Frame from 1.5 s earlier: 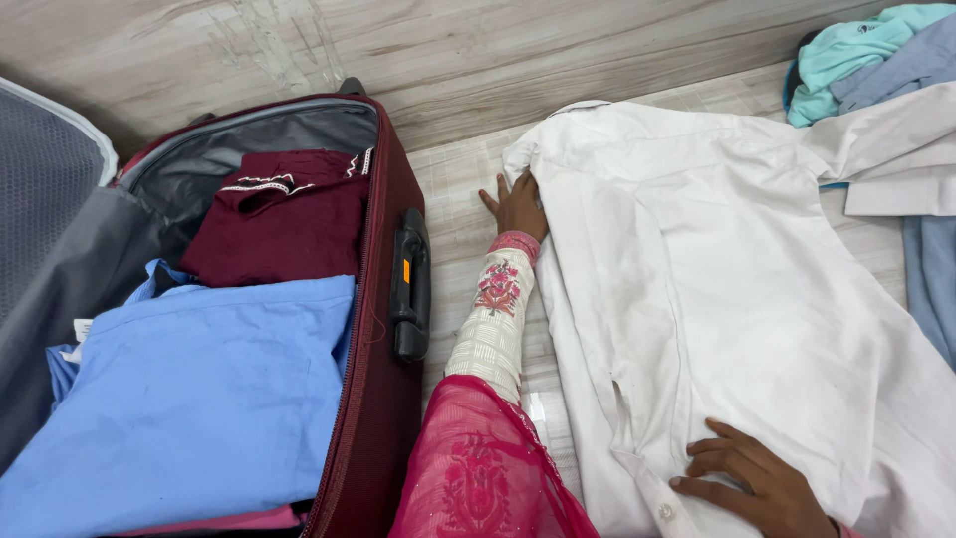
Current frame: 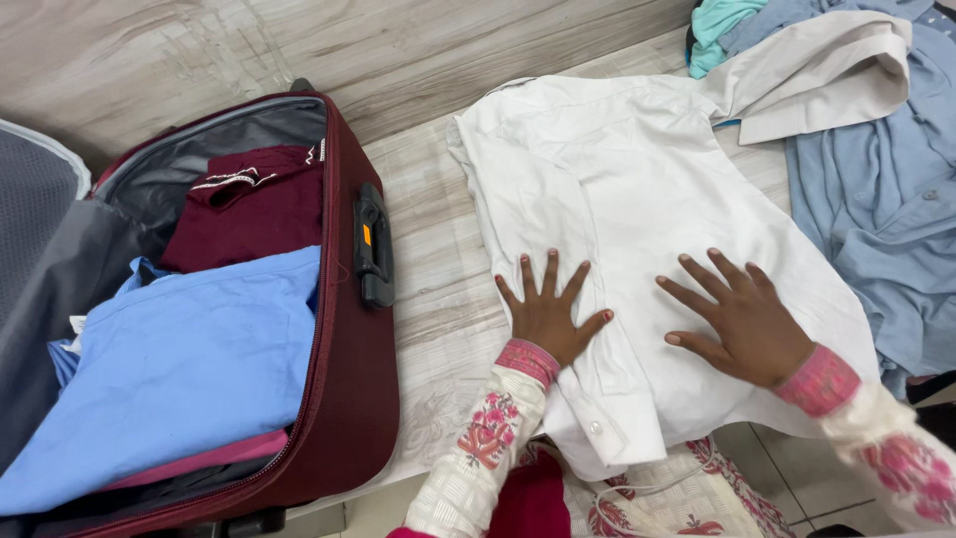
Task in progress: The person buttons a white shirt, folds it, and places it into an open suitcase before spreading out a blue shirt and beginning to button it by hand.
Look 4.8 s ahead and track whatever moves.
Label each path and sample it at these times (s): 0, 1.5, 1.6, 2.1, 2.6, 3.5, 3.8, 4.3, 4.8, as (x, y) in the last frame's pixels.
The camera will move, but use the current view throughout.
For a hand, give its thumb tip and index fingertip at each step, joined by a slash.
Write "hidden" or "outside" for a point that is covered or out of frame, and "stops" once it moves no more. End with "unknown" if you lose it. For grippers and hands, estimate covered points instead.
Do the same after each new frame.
white button-up shirt: (650, 262) (599, 277) (594, 275) (603, 266) (605, 272) (561, 273) (554, 287) (546, 284) (546, 285)
left hand: (610, 313)/(583, 259) (710, 390)/(722, 350) (744, 410)/(780, 373) (769, 410)/(795, 381) (792, 419)/(771, 415) (674, 442)/(680, 387) (625, 457)/(623, 401) (616, 446)/(614, 419) (578, 434)/(576, 408)
right hand: (668, 341)/(656, 282) (784, 153)/(794, 135) (824, 118)/(856, 95) (827, 103)/(833, 80) (785, 127)/(793, 114) (586, 25)/(557, 22) (513, 203)/(508, 194) (510, 196)/(514, 192) (523, 140)/(499, 119)

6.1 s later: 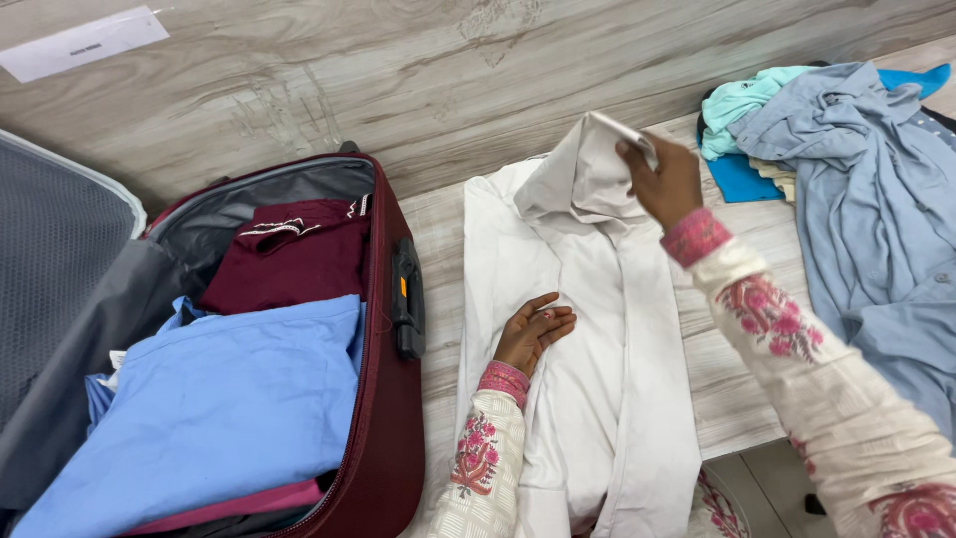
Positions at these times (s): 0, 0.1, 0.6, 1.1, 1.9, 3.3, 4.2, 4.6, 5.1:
white button-up shirt: (575, 344) (578, 343) (580, 348) (578, 347) (578, 347) (579, 342) (567, 320) (571, 323) (573, 339)
left hand: (551, 312)/(556, 296) (551, 314)/(557, 296) (537, 301)/(553, 300) (567, 328)/(540, 290) (557, 327)/(543, 290) (562, 324)/(544, 287) (561, 292)/(525, 254) (541, 270)/(512, 246) (469, 306)/(470, 289)
right hand: (622, 144)/(621, 141) (642, 68)/(632, 67) (639, 212)/(636, 171) (591, 485)/(559, 452) (561, 507)/(583, 400) (606, 463)/(582, 442) (563, 274)/(570, 229) (590, 240)/(592, 213) (651, 257)/(647, 247)

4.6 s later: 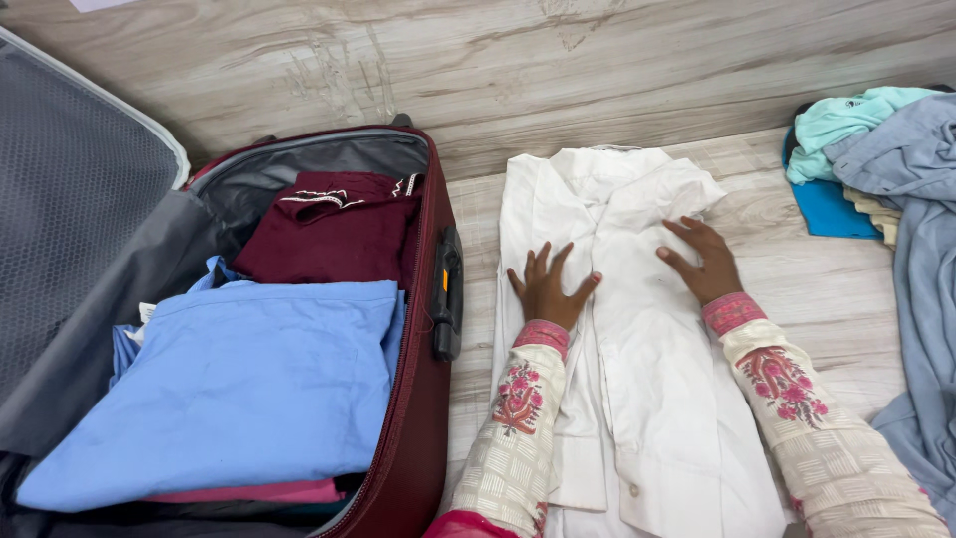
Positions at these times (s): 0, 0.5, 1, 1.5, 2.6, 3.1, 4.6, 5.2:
white button-up shirt: (624, 341) (625, 359) (630, 373) (640, 367) (649, 372) (647, 371) (655, 370) (663, 381)
left hand: (599, 279)/(569, 248) (515, 307)/(518, 289) (591, 383)/(553, 328) (592, 327)/(557, 288) outside/(594, 493) (553, 533)/(570, 472) outside/(625, 493) (558, 484)/(552, 439)
right hand: (659, 253)/(665, 223) (727, 281)/(723, 269) (680, 385)/(683, 321) (698, 325)/(707, 276) (693, 419)/(706, 369) (692, 416)/(703, 369) (699, 419)/(711, 369) (765, 455)/(763, 416)

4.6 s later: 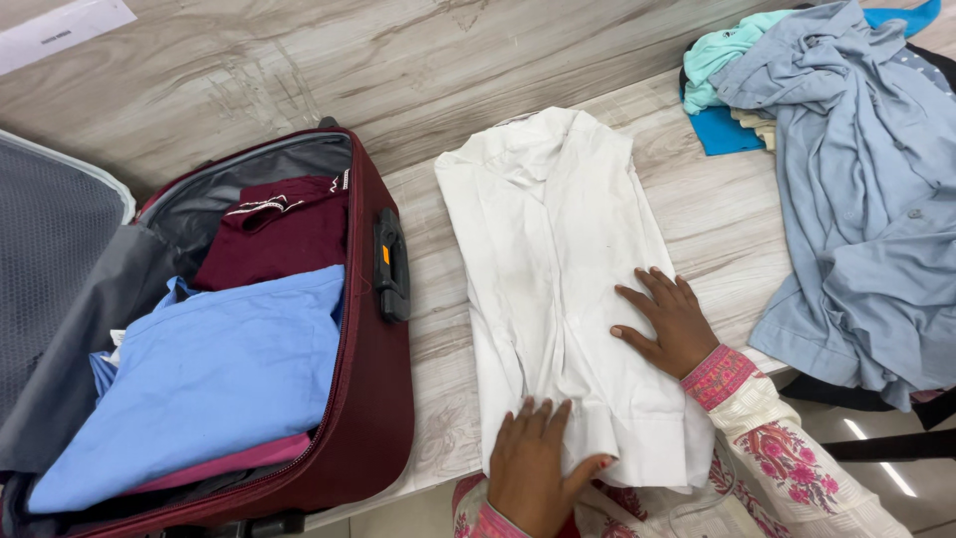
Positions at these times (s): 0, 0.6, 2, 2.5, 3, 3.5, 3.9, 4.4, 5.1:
white button-up shirt: (568, 296) (573, 302) (583, 317) (578, 317) (578, 307) (566, 264) (566, 268) (569, 274) (567, 296)
left hand: (602, 456)/(559, 402) (503, 409)/(494, 373) (556, 460)/(594, 426) (564, 466)/(594, 436) (533, 422)/(544, 407) (505, 308)/(501, 295) (505, 352)/(478, 324) (502, 424)/(468, 366) (450, 360)/(464, 321)
right hand: (614, 330)/(618, 287) (661, 342)/(653, 311) (714, 424)/(637, 400) (680, 432)/(633, 408) (677, 374)/(645, 350) (639, 264)/(651, 269) (644, 262)/(646, 254) (708, 332)/(690, 278) (704, 276)/(690, 245)

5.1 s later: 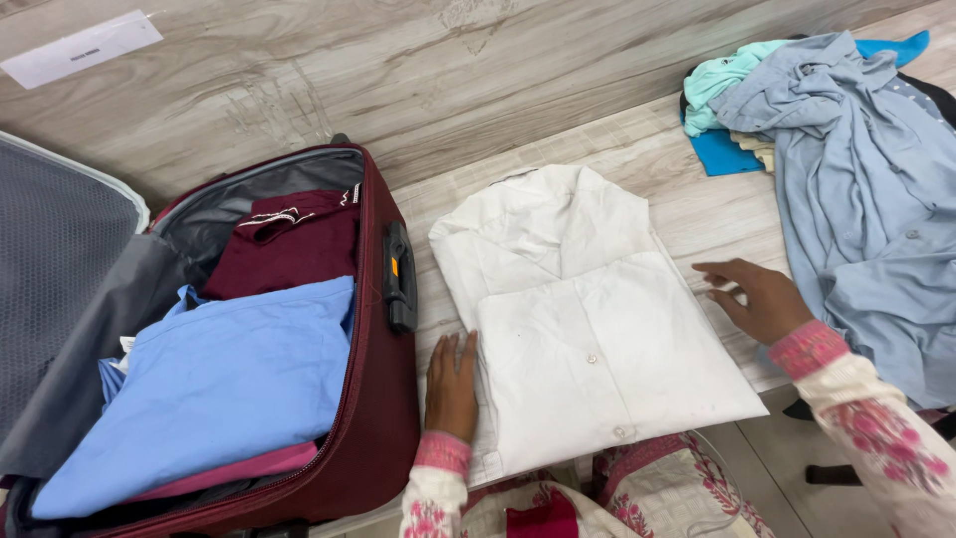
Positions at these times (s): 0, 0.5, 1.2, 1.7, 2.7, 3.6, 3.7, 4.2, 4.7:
white button-up shirt: (575, 311) (575, 308) (575, 315) (574, 312) (574, 322) (582, 325) (583, 331) (575, 304) (538, 263)
left hand: (457, 370)/(472, 332) (460, 319)/(473, 274) (479, 346)/(487, 281) (463, 338)/(499, 306) (507, 349)/(515, 311) (527, 371)/(539, 336) (525, 367)/(540, 338) (496, 350)/(504, 341) (487, 305)/(470, 295)
right hand: (712, 296)/(698, 265) (659, 258)/(652, 222) (657, 281)/(639, 222) (644, 274)/(631, 219) (642, 297)/(602, 287) (641, 323)/(608, 306) (642, 318)/(608, 310) (634, 296)/(624, 283) (620, 271)/(628, 260)

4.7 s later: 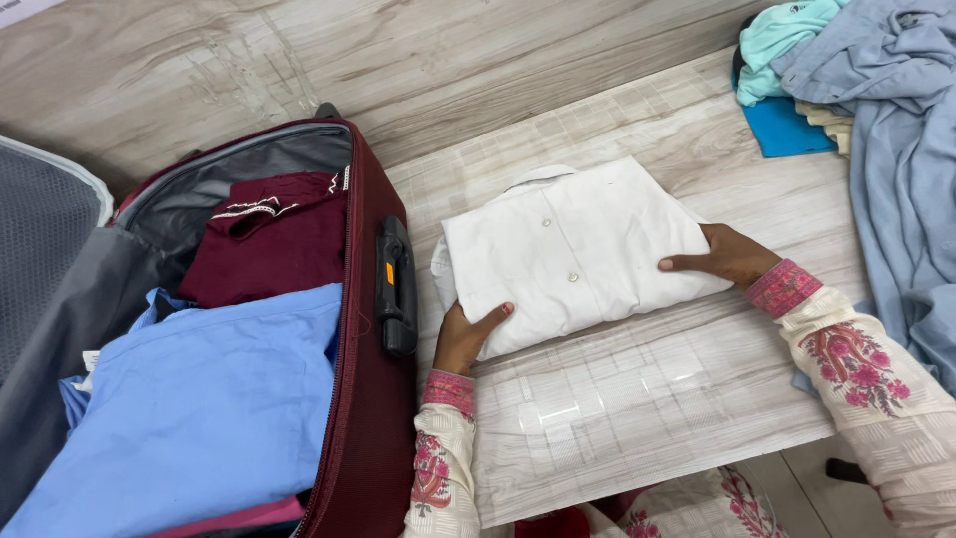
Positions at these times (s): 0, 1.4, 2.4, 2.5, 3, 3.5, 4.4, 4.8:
white button-up shirt: (568, 254) (558, 262) (588, 266) (592, 270) (598, 283) (603, 280) (599, 341) (419, 328)
left hand: (510, 306)/(489, 291) (627, 284)/(619, 247) (512, 289)/(530, 276) (551, 306)/(557, 303) (621, 324)/(611, 290) (512, 292)/(464, 274) (523, 379)/(517, 322) (256, 372)/(223, 279)
right hand: (665, 265)/(672, 249) (651, 257)/(651, 247) (759, 181)/(727, 182) (723, 196)/(704, 202) (637, 287)/(628, 237) (670, 244)/(691, 209) (672, 323)/(651, 287) (561, 270)/(535, 225)

